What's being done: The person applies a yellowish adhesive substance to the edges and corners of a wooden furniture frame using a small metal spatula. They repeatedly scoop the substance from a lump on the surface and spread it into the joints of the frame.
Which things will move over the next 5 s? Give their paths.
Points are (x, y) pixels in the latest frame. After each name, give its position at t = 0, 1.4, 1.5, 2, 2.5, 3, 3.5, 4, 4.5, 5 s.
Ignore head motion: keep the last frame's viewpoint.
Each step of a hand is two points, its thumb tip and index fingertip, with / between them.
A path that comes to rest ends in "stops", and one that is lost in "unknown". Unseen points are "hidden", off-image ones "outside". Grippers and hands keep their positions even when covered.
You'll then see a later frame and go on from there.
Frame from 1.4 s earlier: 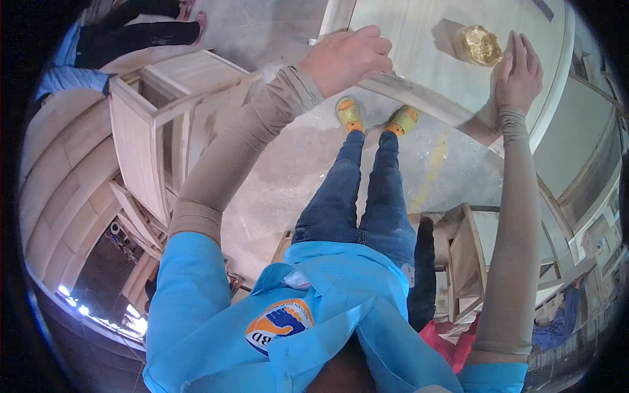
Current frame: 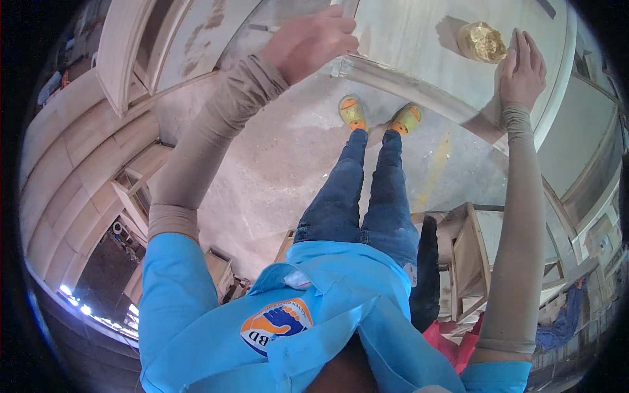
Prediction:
small metal spatula: (305, 37) (329, 52) (323, 52) (395, 1) outside (438, 1) (391, 20) (311, 52) stops
left hand: (344, 64)/(349, 57) (350, 65)/(364, 61) (346, 61)/(357, 56) (409, 11)/(417, 7) (477, 21)/(476, 19) (469, 31)/(467, 24) (407, 33)/(409, 28) (336, 64)/(347, 56) (348, 69)/(359, 62) (345, 66)/(352, 59)

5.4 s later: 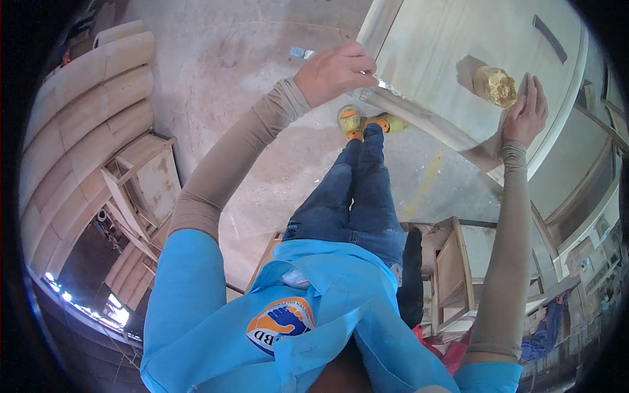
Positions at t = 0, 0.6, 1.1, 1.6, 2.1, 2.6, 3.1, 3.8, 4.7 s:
small metal spatula: (340, 66) (342, 70) (337, 66) (332, 59) (333, 59) (326, 55) (322, 61) (322, 62) (477, 56)
left hand: (358, 85)/(374, 82) (359, 87)/(372, 84) (351, 81)/(365, 78) (348, 78)/(365, 76) (358, 72)/(363, 69) (353, 74)/(342, 58) (350, 73)/(360, 67) (351, 77)/(360, 72) (500, 65)/(497, 58)

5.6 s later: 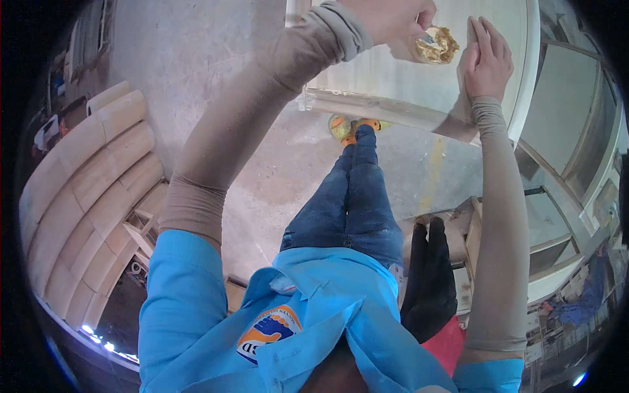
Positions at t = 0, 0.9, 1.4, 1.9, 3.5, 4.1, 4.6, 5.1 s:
small metal spatula: (395, 16) (269, 88) (258, 89) (270, 89) (265, 90) (271, 98) (299, 120) (320, 127)
left hand: (414, 30)/(415, 25) (298, 95)/(304, 85) (286, 94)/(292, 86) (298, 94)/(304, 85) (291, 95)/(299, 89) (301, 92)/(297, 86) (326, 107)/(321, 102) (341, 111)/(335, 108)

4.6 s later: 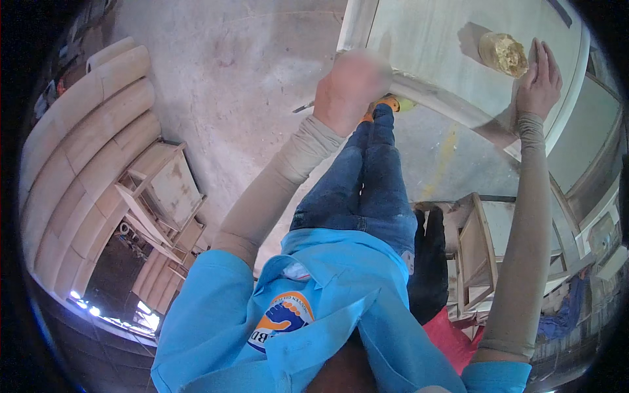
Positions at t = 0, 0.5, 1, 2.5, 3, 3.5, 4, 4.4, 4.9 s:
small metal spatula: (344, 90) (365, 102) (383, 103) (320, 76) (322, 63) (305, 59) (315, 57) (305, 51) (322, 46)
left hand: (377, 82)/(373, 76) (390, 90)/(387, 85) (396, 91)/(391, 89) (351, 69)/(361, 60) (359, 68)/(366, 65) (343, 66)/(351, 56) (346, 69)/(354, 61) (341, 58)/(346, 52) (339, 52)/(331, 42)

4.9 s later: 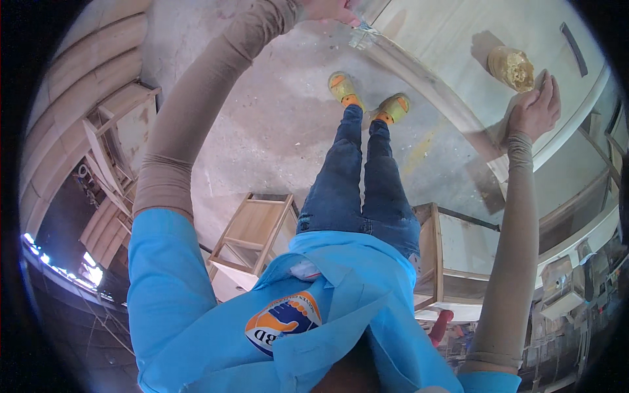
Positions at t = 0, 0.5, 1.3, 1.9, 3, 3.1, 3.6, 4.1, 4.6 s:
small metal spatula: (334, 10) (321, 0) (336, 18) (335, 7) (337, 15) (337, 16) (334, 15) (304, 24) (319, 54)
left hand: (349, 20)/(345, 9) (343, 17)/(343, 10) (361, 35)/(365, 31) (354, 25)/(355, 20) (361, 23)/(359, 18) (362, 21)/(360, 16) (357, 19)/(357, 14) (333, 31)/(339, 22) (345, 46)/(350, 37)

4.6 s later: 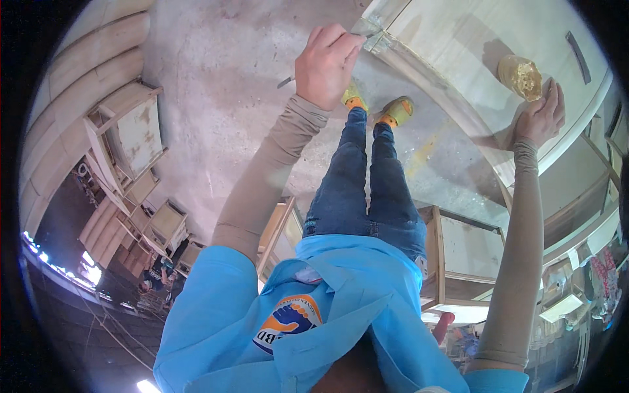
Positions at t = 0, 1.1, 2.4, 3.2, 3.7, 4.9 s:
small metal spatula: (329, 57) (320, 36) (393, 25) (416, 40) (412, 31) outside
left hand: (356, 49)/(361, 40) (351, 45)/(365, 36) (405, 47)/(419, 51) (435, 70)/(438, 69) (425, 56)/(424, 55) (382, 27)/(379, 22)
right hand: (542, 96)/(553, 78) (539, 94)/(551, 77) (492, 164)/(488, 168) (491, 158)/(489, 166) stops

